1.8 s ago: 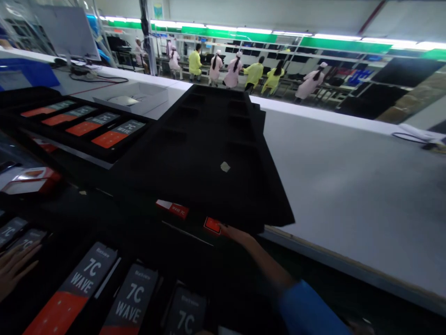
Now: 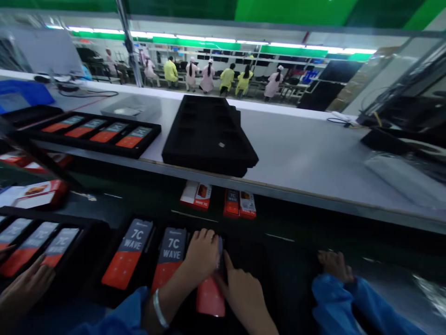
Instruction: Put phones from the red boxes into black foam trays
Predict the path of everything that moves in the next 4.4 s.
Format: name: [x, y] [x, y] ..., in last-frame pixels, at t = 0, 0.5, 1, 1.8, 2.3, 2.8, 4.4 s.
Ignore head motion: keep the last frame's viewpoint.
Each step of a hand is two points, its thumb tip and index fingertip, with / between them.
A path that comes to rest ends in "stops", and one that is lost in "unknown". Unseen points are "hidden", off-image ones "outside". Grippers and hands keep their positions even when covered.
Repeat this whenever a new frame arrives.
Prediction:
7C Wave phone in grey-orange wrap: [211, 284] [201, 285] [189, 287] [240, 240] [229, 204] [220, 175] [220, 175]
white printed label sheet: hidden hidden hidden [206, 253] [205, 252] [204, 251] [242, 195]
left hand: [216, 247]/[219, 239] [220, 232]/[212, 232] [212, 232]/[217, 235] [195, 216]/[202, 213] unknown

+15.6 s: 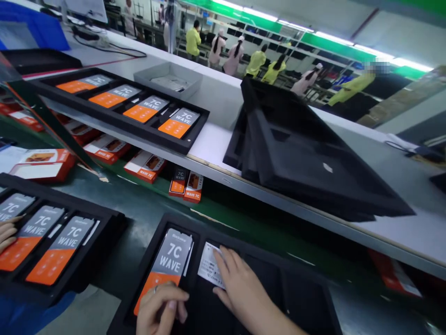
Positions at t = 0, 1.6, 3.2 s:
white printed label sheet: [212, 264] [206, 185] [255, 209]
left hand: [172, 296]/[184, 295] [173, 261]/[178, 249] [172, 292]/[160, 257]
right hand: [220, 286]/[214, 253] [199, 182]/[199, 178] [229, 332]/[213, 316]

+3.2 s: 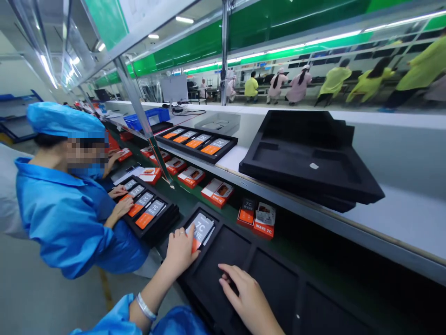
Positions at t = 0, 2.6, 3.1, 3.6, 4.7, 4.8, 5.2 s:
black foam tray: [247, 274] [254, 265] [288, 287] [334, 131] [333, 151] stops
left hand: [195, 250]/[191, 226] [185, 220]/[191, 217] [150, 198]/[163, 184] [181, 204]/[188, 203] outside outside outside
right hand: [224, 278]/[217, 268] [339, 283]/[362, 288] unknown

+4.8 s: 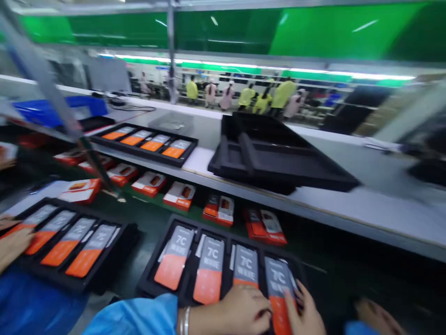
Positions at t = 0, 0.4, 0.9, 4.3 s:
7C Wave phone in grey-orange wrap: [281, 293] [289, 307] [302, 305] [212, 202]
left hand: [266, 317]/[272, 312] [261, 312]/[270, 319] [267, 292]/[273, 292] [237, 281]/[238, 262]
right hand: [285, 293]/[290, 280] [298, 294]/[298, 281] [309, 298]/[304, 301] unknown

